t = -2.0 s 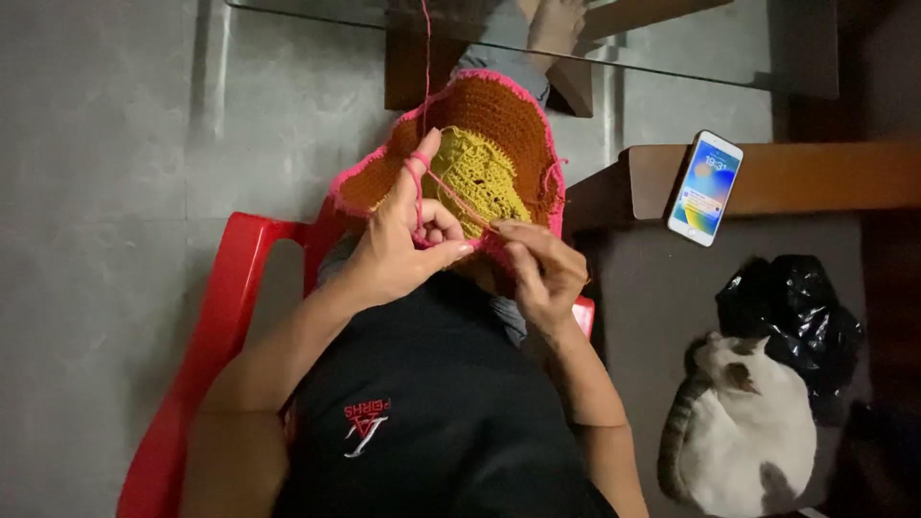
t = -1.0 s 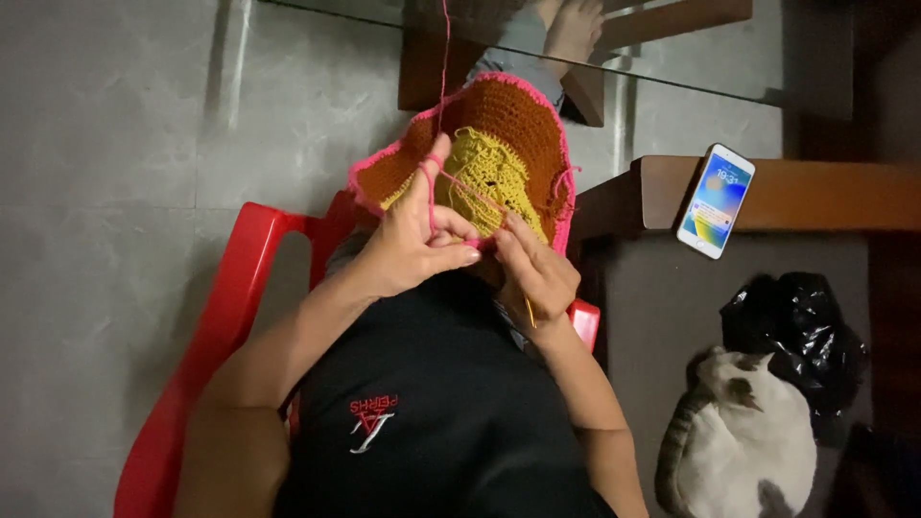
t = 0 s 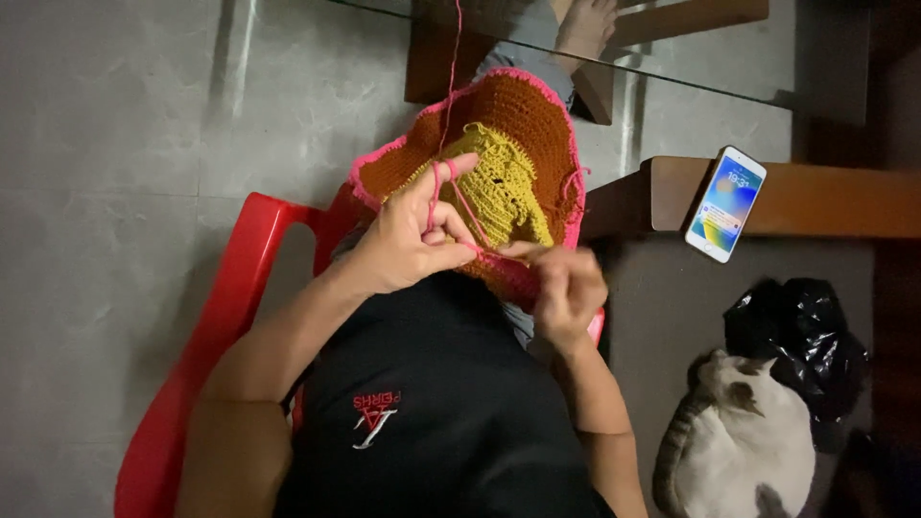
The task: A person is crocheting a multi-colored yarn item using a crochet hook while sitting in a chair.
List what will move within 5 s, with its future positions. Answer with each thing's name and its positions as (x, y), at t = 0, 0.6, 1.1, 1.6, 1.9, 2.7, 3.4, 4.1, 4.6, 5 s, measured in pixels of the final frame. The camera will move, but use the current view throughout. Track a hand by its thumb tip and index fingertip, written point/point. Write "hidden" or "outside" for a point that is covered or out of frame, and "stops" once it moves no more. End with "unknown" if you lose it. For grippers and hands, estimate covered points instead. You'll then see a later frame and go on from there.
gold crochet hook: (535, 265) (542, 272) (548, 279) (560, 252) (557, 248) (558, 271) (569, 245) (538, 259) (571, 285) (583, 289)
pink yarn strand: (442, 163) (442, 165) (451, 175) (458, 180) (463, 180) (467, 177) (474, 178) (467, 167) (461, 159) (474, 174)
left hand: (471, 257)/(471, 155) (484, 259)/(481, 168) (469, 249)/(486, 181) (495, 262)/(493, 172) (486, 275)/(496, 175) (498, 260)/(499, 171) (516, 259)/(518, 164) (514, 252)/(472, 140) (489, 264)/(497, 131) (489, 279)/(509, 168)
right hand: (551, 263)/(540, 263) (509, 286)/(501, 267) (551, 281)/(536, 271) (551, 251)/(535, 241) (562, 247)/(540, 243) (540, 264)/(524, 243) (576, 238)/(554, 238) (519, 252)/(523, 241) (566, 285)/(550, 266) (587, 288)/(570, 278)

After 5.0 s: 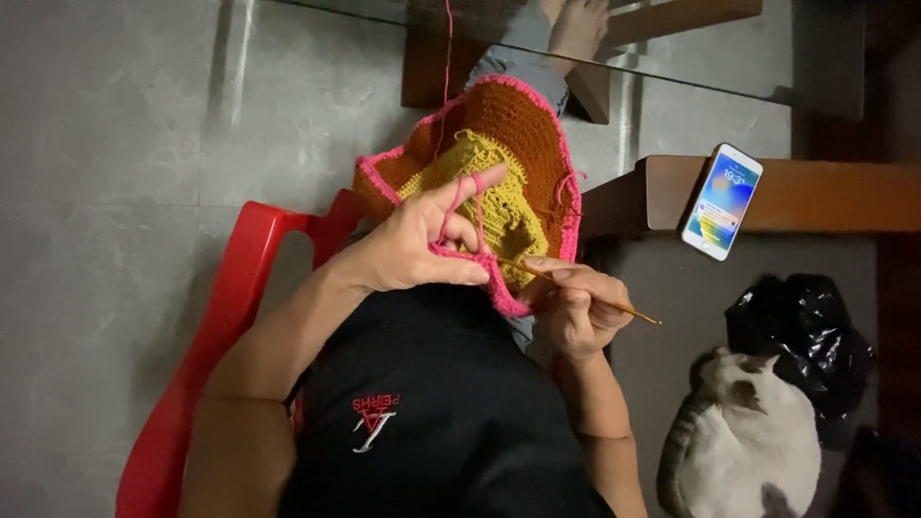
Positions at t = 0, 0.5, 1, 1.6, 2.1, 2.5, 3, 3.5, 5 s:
gold crochet hook: (578, 289) (568, 267) (534, 284) (580, 256) (547, 287) (539, 298) (568, 279) (585, 291) (592, 294)
pink yarn strand: (466, 177) (475, 180) (457, 182) (461, 190) (462, 188) (466, 193) (484, 210) (454, 158) (470, 188)
left hand: (484, 281)/(501, 170) (511, 278)/(509, 168) (483, 278)/(485, 171) (473, 270)/(492, 189) (477, 254)/(493, 181) (490, 266)/(504, 193) (503, 277)/(523, 216) (502, 280)/(463, 123) (488, 258)/(505, 183)
right hand: (583, 289)/(566, 279) (551, 261)/(540, 257) (512, 259)/(512, 258) (572, 246)/(556, 250) (518, 281)/(516, 279) (504, 288)/(505, 276) (552, 272)/(535, 263) (582, 293)/(563, 277) (599, 293)/(574, 287)

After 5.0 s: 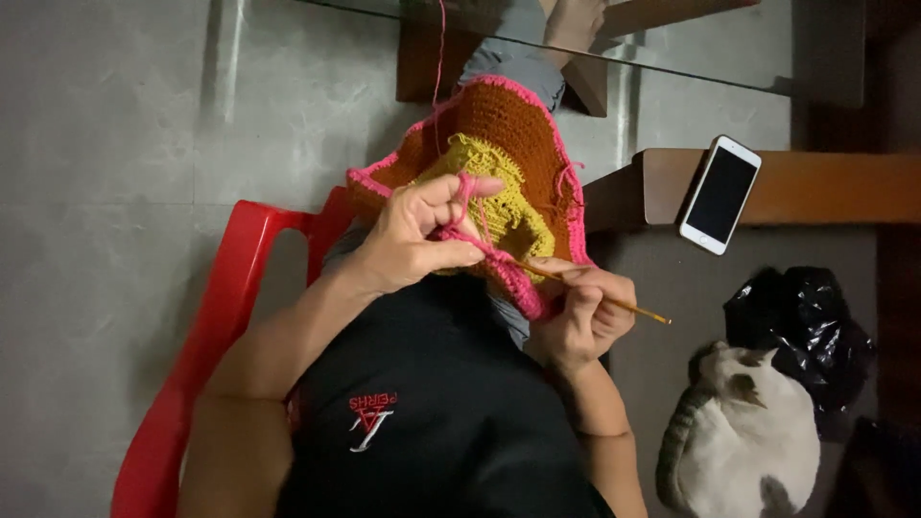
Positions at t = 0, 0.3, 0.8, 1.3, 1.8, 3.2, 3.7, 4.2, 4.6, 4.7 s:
gold crochet hook: (590, 291) (573, 284) (541, 277) (579, 302) (584, 298) (581, 269) (559, 263) (575, 246) stops
pink yarn strand: (465, 184) (493, 192) (497, 193) (476, 194) (489, 201) (490, 202) (490, 183) (434, 185) (448, 162) (455, 153)
left hand: (484, 256)/(500, 179) (517, 278)/(520, 177) (519, 276)/(526, 182) (480, 260)/(510, 198) (492, 277)/(520, 202) (481, 277)/(516, 213) (517, 269)/(511, 165) (467, 207)/(455, 220) (462, 267)/(475, 153) (489, 268)/(463, 139)
right hand: (597, 289)/(571, 284) (563, 285)/(553, 265) (519, 278)/(525, 269) (585, 304)/(558, 286) (586, 298)/(562, 290) (594, 265)/(570, 263) (547, 256)/(539, 253) (580, 233)/(558, 237) (581, 233)/(561, 237) (574, 234)/(557, 239)

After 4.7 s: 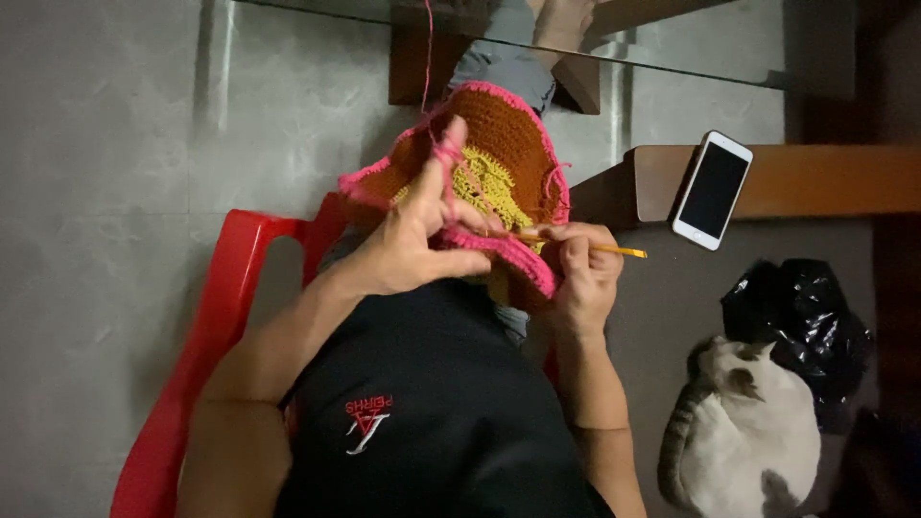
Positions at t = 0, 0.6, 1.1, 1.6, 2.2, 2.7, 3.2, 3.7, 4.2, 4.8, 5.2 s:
gold crochet hook: (570, 243) (549, 245) (564, 253) (511, 283) (568, 283) (520, 272) (575, 289) (572, 244) (574, 257) (536, 274) (561, 281)
pink yarn strand: (445, 152) (448, 166) (445, 165) (459, 176) (467, 188) (468, 173) (455, 195) (447, 208) (466, 149) (465, 160) (459, 148)
left hand: (483, 267)/(452, 138) (491, 267)/(466, 146) (482, 258)/(472, 149) (497, 266)/(484, 162) (495, 265)/(491, 183) (505, 258)/(486, 156) (472, 254)/(487, 196) (477, 236)/(480, 225) (512, 289)/(472, 130) (524, 262)/(471, 149) (505, 252)/(469, 133)
right hand: (567, 230)/(551, 235) (559, 239)/(537, 234) (583, 247)/(559, 250) (488, 265)/(494, 273) (555, 279)/(536, 258) (501, 259)/(503, 257) (586, 288)/(560, 284) (594, 236)/(569, 239) (589, 256)/(565, 250) (519, 269)/(520, 252) (556, 290)/(543, 260)

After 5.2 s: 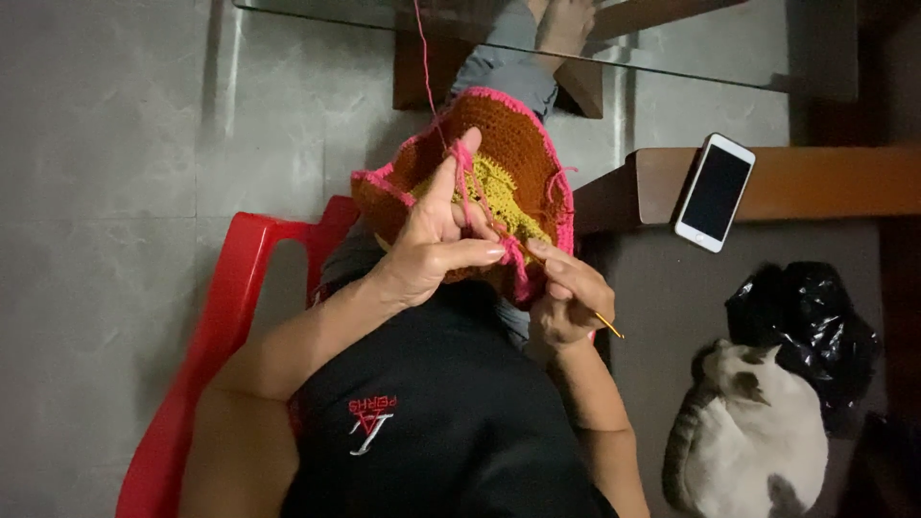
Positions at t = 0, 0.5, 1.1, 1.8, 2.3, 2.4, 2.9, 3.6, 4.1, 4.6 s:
gold crochet hook: (561, 283) (571, 301) (579, 306) (572, 272) (583, 269) (584, 270) (587, 288) (593, 266) (583, 267) (585, 265)
pink yarn strand: (460, 152) (456, 152) (459, 163) (456, 170) (469, 178) (469, 179) (473, 187) (460, 219) stops
left hand: (505, 255)/(470, 138) (484, 254)/(477, 133) (490, 266)/(484, 147) (518, 266)/(476, 132) (500, 271)/(493, 161) (496, 272)/(494, 161) (487, 275)/(504, 180) (493, 256)/(494, 227) (497, 260)/(497, 239) (494, 255)/(494, 241)
right hand: (556, 292)/(544, 263) (581, 311)/(555, 289) (588, 311)/(565, 300) (581, 275)/(563, 263) (605, 271)/(575, 265) (600, 273)/(573, 265) (598, 292)/(575, 280) (612, 263)/(584, 259) (592, 265)/(567, 261) (596, 260)/(574, 259)

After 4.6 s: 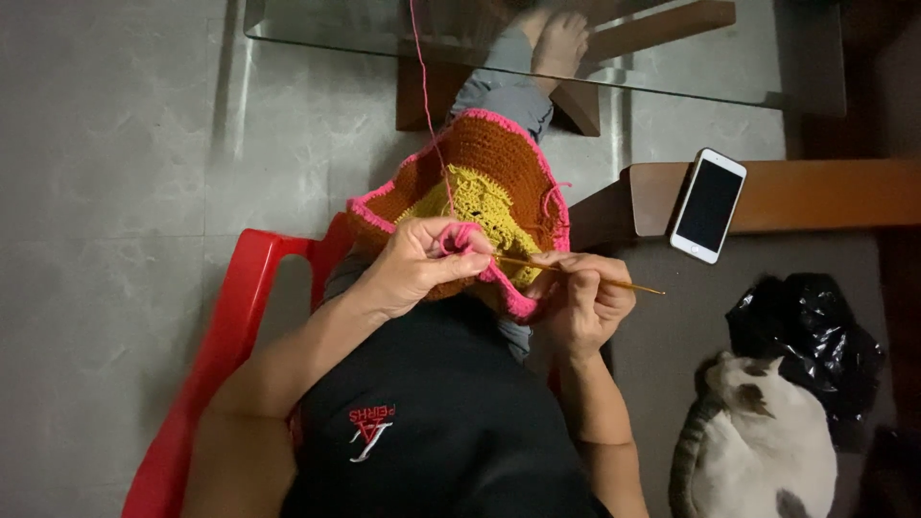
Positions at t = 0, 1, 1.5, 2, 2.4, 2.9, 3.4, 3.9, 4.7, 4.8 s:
gold crochet hook: (581, 275) (578, 277) (578, 278) (565, 272) (547, 290) (546, 289) (560, 293) (554, 302) (535, 281) (533, 280)
pink yarn strand: (459, 232) (459, 234) (460, 234) (464, 226) (474, 231) (480, 231) (479, 230) (485, 233) (478, 238) (472, 235)
left hand: (492, 266)/(492, 252) (490, 266)/(489, 255) (491, 268)/(489, 256) (494, 273)/(497, 231) (504, 281)/(504, 235) (506, 284)/(510, 229) (505, 286)/(506, 230) (500, 274)/(508, 227) (502, 257)/(492, 268) (503, 251)/(492, 264)
right hand: (592, 270)/(571, 270) (588, 272)/(568, 271) (586, 272)/(566, 272) (569, 268)/(553, 262) (507, 288)/(507, 269) (514, 277)/(506, 271) (526, 267)/(516, 264) (511, 272)/(505, 265) (513, 263)/(505, 258) (512, 265)/(504, 257)

